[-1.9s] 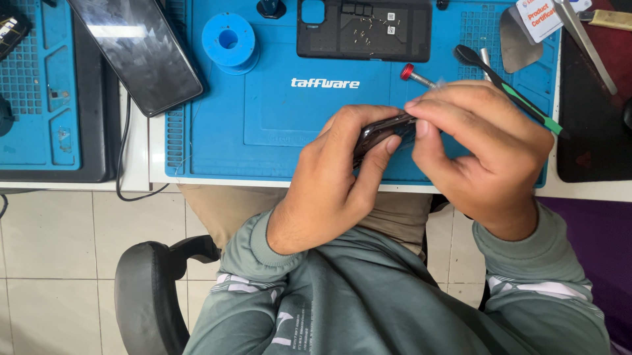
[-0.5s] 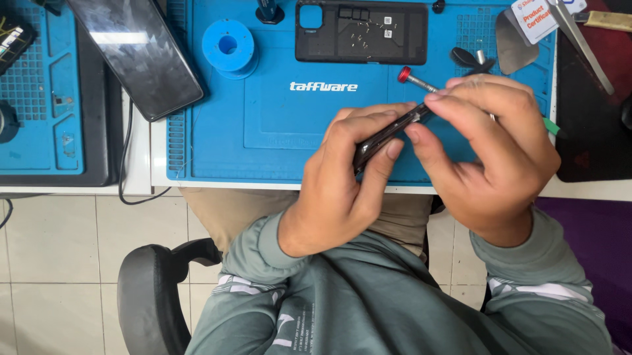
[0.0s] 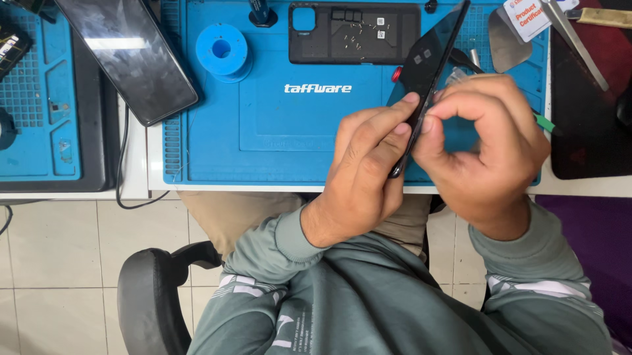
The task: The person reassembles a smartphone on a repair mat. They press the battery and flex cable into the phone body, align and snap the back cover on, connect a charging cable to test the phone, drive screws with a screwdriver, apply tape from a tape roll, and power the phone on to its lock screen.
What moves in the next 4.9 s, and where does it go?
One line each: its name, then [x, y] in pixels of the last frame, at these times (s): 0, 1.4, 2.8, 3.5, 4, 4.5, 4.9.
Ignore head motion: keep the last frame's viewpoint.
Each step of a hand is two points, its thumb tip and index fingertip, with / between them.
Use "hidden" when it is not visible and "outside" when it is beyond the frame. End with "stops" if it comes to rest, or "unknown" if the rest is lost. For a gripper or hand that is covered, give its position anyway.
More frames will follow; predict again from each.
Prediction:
black smartphone without back cover: [427, 84] [398, 156] [384, 159] [394, 163] [396, 161] [392, 141] [329, 152]
left hand: [406, 142]/[408, 124] [339, 176]/[381, 159] [326, 171]/[365, 158] [348, 167]/[379, 153] [340, 162]/[375, 148] [361, 147]/[359, 131] [288, 149]/[274, 127]
right hand: [420, 105]/[439, 104] [434, 124]/[427, 134] [402, 157]/[395, 152] [401, 177]/[409, 161] [411, 175]/[408, 159] [411, 134]/[420, 134] [437, 88]/[435, 87]

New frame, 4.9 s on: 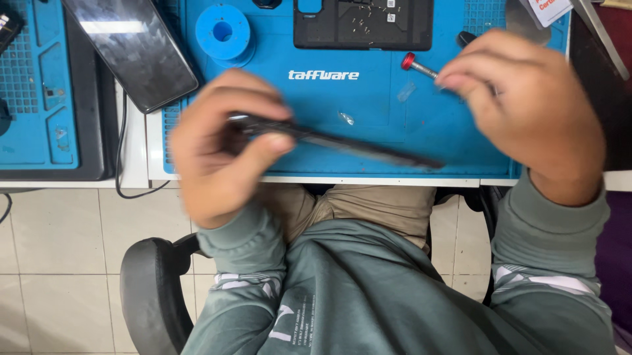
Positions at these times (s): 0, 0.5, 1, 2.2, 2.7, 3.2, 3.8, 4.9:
black smartphone without back cover: [336, 142] [268, 152] [224, 137] [370, 127] [366, 126] [364, 127] [419, 102] [494, 106]
small silver strip: [346, 118] [346, 118] [340, 120] [357, 115] [364, 121] [362, 121] hidden hidden
left hand: [293, 139]/[278, 116] [230, 147]/[207, 119] [188, 134]/[159, 112] [333, 127]/[331, 130] [336, 134]/[331, 138] [336, 135]/[332, 134] [222, 157]/[224, 175] [197, 90]/[182, 88]
right hand: [450, 76]/[447, 75] [406, 103]/[411, 93] [349, 134]/[353, 123] [372, 109]/[390, 101] [372, 126]/[384, 107] [379, 127]/[372, 110] [403, 163]/[414, 34] [561, 85]/[487, 37]

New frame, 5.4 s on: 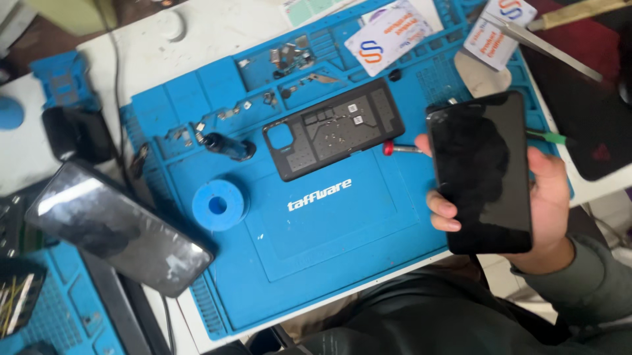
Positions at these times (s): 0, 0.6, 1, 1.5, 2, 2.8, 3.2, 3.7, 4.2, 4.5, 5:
black smartphone without back cover: [480, 174] [475, 181] [472, 186] [471, 195] [484, 159] [464, 177] [441, 192] [456, 180] [460, 143] [451, 168] [455, 146]
left hand: [201, 160]/[181, 164] [185, 185]/[157, 190] [216, 225]/[181, 228] outside/[347, 350] [293, 216]/[297, 205] [413, 238]/[406, 203] [427, 239]/[408, 197] [432, 243]/[411, 208] outside outside outside
right hand: [541, 147]/[443, 124] [527, 152]/[432, 124] [526, 155]/[424, 134] [539, 164]/[431, 147] [535, 126]/[453, 111] [525, 142]/[424, 134] [497, 160]/[391, 150] [518, 164]/[417, 140] [484, 111]/[431, 91] [479, 145]/[422, 114] [476, 111]/[428, 96]

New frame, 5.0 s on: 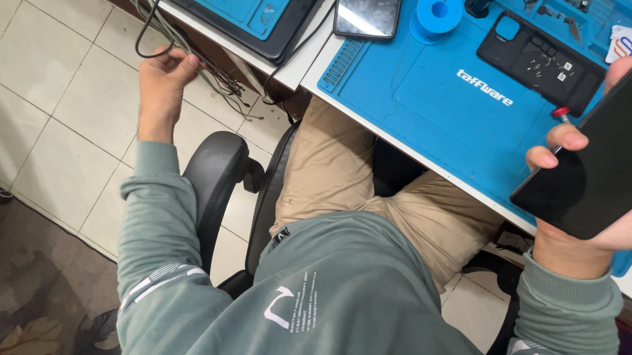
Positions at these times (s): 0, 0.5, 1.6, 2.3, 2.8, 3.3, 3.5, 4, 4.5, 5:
black smartphone without back cover: [591, 166] [588, 163] [608, 155] [621, 171] outside [573, 146] [539, 145] [496, 156] [489, 166] [492, 163]
white charging cable: [183, 47] [194, 70] [163, 52] [326, 97] [365, 97] [412, 87] [416, 81] [412, 65] [412, 73] [414, 74]
left hand: [202, 40]/[195, 41] [191, 48]/[193, 48] [189, 171]/[193, 164] [312, 222]/[352, 213] [472, 204]/[485, 188] [483, 193]/[500, 148] [487, 199]/[513, 155] [469, 190]/[483, 174] [477, 192]/[481, 166] [476, 203]/[492, 167]
right hand: outside/[627, 110] outside/[622, 110] outside outside outside outside/[624, 101] [613, 132]/[570, 81] [537, 159]/[471, 143] [488, 199]/[520, 202] [486, 205]/[524, 208]

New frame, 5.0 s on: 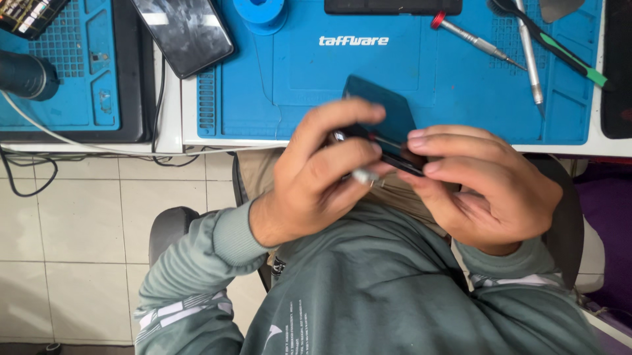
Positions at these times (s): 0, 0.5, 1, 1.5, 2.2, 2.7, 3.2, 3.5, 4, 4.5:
black smartphone without back cover: [380, 126] [419, 103] [462, 101] [465, 80] [459, 107] [453, 112] [450, 99] [438, 113] [428, 118] [426, 114]
white charging cable: [163, 155] [183, 141] [216, 104] [201, 105] [122, 138] stops
left hand: [394, 168]/[372, 139] [438, 138]/[408, 51] [451, 153]/[464, 52] [438, 142]/[426, 75] [449, 160]/[424, 59] [462, 140]/[462, 51] [473, 131]/[456, 73] [461, 153]/[427, 91] [429, 141]/[405, 107] [445, 131]/[425, 101]
right hand: [402, 167]/[433, 154] [452, 149]/[429, 51] [480, 153]/[437, 37] [462, 129]/[476, 48] [459, 131]/[524, 110] [498, 117]/[485, 87] [487, 108]/[478, 63] [474, 130]/[458, 82] [457, 145]/[445, 98] [466, 140]/[457, 100]

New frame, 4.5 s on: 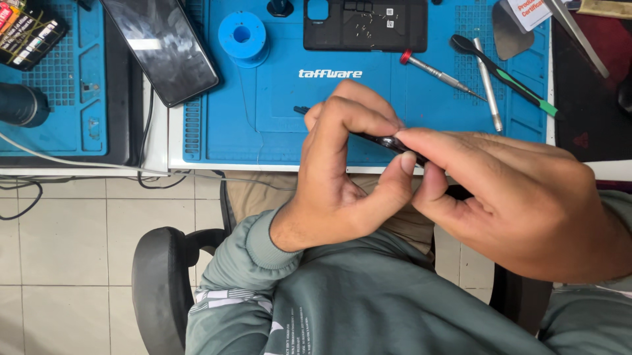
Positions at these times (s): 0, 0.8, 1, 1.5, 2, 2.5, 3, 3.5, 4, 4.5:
black smartphone without back cover: [390, 144] [373, 142] [376, 132] [377, 120] [299, 97] [395, 118] [452, 109] [445, 110] [411, 152] [400, 148]
white charging cable: [109, 167] [109, 167] [109, 167] [109, 167] [109, 167] [109, 167] [105, 165] [129, 170] [143, 179] [136, 176]
left hand: [408, 159]/[387, 133] [382, 148]/[376, 130] [373, 137]/[363, 120] [365, 121]/[367, 107] [295, 111]/[253, 91] [371, 129]/[333, 127] [322, 222]/[337, 211] [327, 213]/[338, 211] [332, 180]/[350, 159] [322, 172]/[329, 153]
right hand: [427, 167]/[414, 133] [406, 150]/[406, 126] [408, 135]/[406, 108] [395, 122]/[396, 95] outside [450, 170]/[515, 83] [444, 181]/[436, 78] [451, 189]/[437, 78] [424, 176]/[416, 105] [423, 175]/[407, 110]

